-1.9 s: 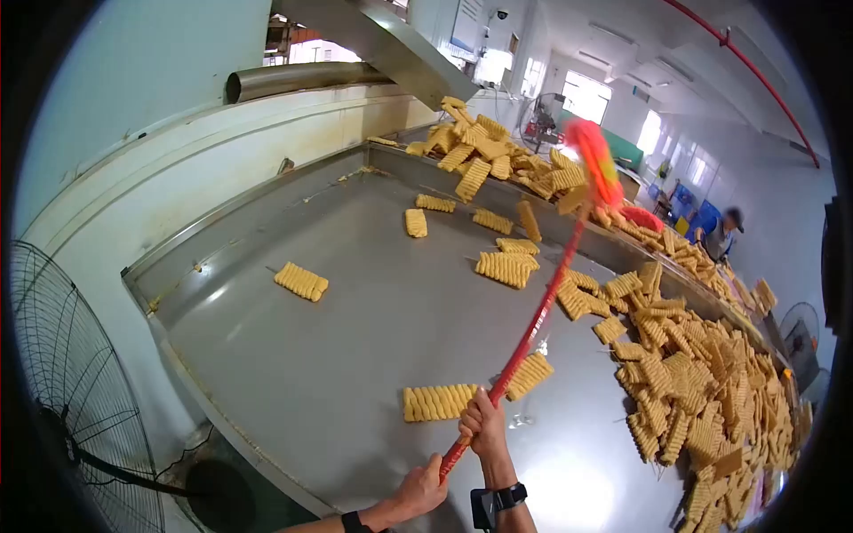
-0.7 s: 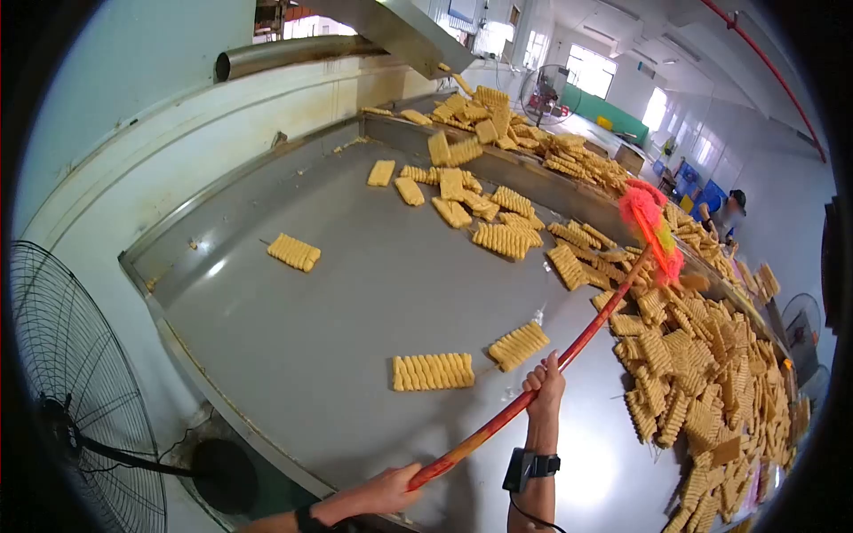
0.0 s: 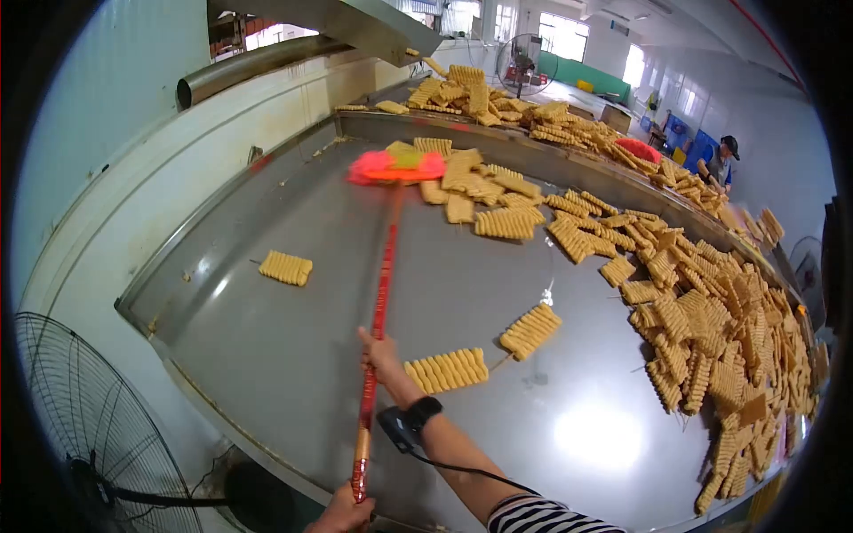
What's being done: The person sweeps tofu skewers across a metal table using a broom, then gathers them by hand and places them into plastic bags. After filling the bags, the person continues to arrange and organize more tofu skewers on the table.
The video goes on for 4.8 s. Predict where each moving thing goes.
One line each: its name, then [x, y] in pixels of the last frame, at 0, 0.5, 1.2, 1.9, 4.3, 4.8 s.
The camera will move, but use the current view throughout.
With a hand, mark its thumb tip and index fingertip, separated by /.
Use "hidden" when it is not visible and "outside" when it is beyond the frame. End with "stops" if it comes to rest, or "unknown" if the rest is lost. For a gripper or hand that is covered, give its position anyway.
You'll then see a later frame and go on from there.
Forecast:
red broom with pink and yellow bristles: [382, 296] [645, 374] [310, 481] outside hidden hidden
left hand: [368, 495]/[368, 494] [544, 529]/[538, 519] outside outside unknown
right hand: [360, 326]/[367, 343] [630, 376]/[624, 392] [297, 461]/[311, 481] [507, 480]/[513, 495] unknown

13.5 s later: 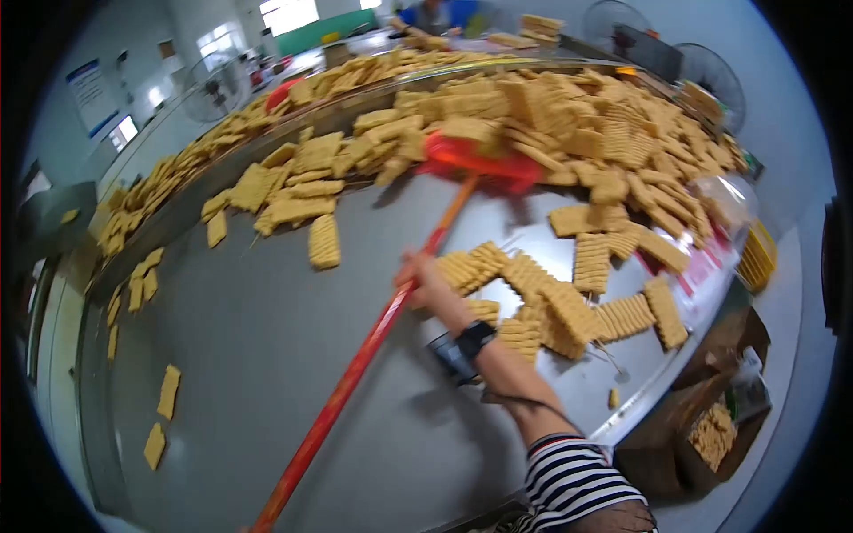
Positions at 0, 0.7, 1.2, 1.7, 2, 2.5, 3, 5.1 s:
red broom with pink and yellow bristles: hidden [242, 358] [281, 340] [443, 301] [353, 334] [161, 429] [159, 375] [217, 496]

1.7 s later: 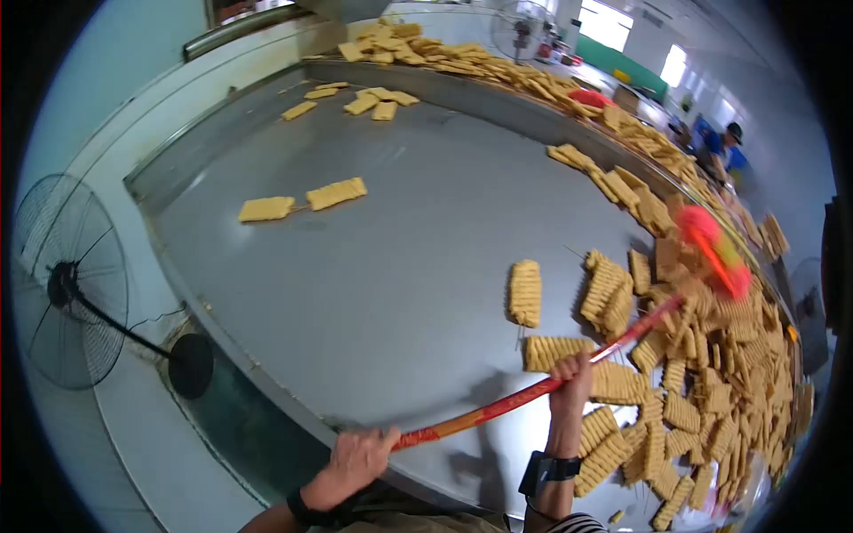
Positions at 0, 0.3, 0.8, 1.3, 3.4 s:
red broom with pink and yellow bristles: [590, 360] [524, 317] [274, 204] [310, 170] [266, 295]
left hand: [381, 449]/[384, 447] [321, 465]/[312, 457] [190, 327]/[191, 323] [167, 360]/[167, 360] [77, 380]/[73, 383]
right hand: [586, 347]/[579, 366] [476, 307]/[475, 332] [205, 224]/[211, 232] [252, 166]/[257, 172] [196, 270]/[195, 282]

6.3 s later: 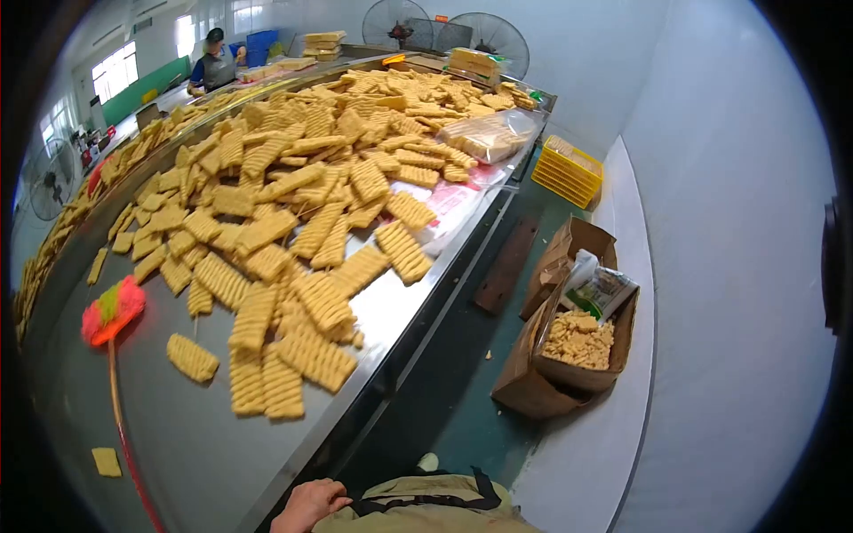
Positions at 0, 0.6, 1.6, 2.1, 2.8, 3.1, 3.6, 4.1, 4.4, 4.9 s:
clear and red plastic bag of tofu skewers: [490, 136] [490, 136] [491, 131] [493, 121] [486, 142] [484, 145] [486, 124] [433, 156] [443, 141] [449, 144]

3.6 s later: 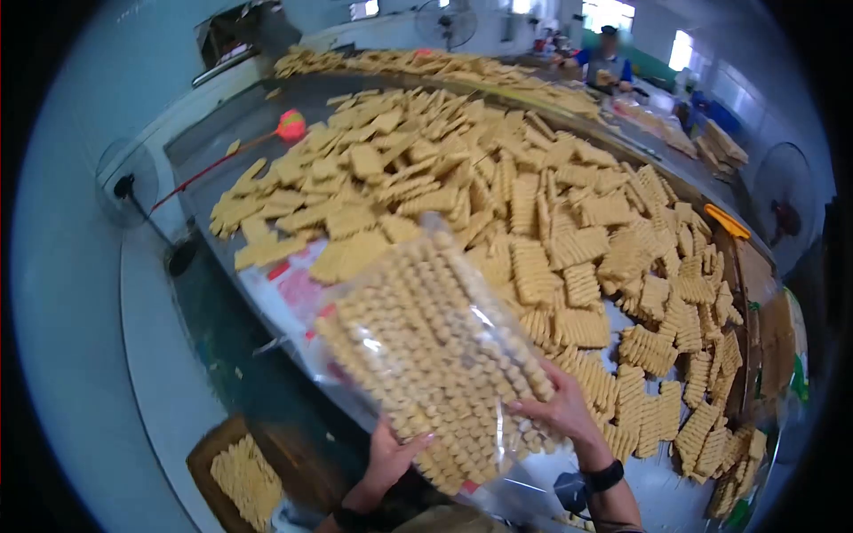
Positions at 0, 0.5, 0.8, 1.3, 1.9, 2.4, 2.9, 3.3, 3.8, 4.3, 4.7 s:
clear and red plastic bag of tofu skewers: [429, 360] [358, 274] [360, 272] [371, 289] stops
ridged tofu skewer: [696, 434] [696, 434] [696, 434] [696, 434] [696, 434] [696, 434] [696, 434] [696, 434] [696, 434] [696, 431] [665, 476]
left hand: [429, 435]/[407, 404] [341, 303]/[330, 289] [330, 312]/[321, 299] [397, 485]/[397, 485] outside outside outside outside [463, 527]/[461, 521] [617, 519]/[613, 513] [668, 472]/[667, 456]
right hand: [507, 403]/[516, 357] [400, 268]/[413, 253] [441, 299]/[448, 278] outside outside outside outside outside outside [698, 429]/[699, 437] [688, 468]/[690, 465]

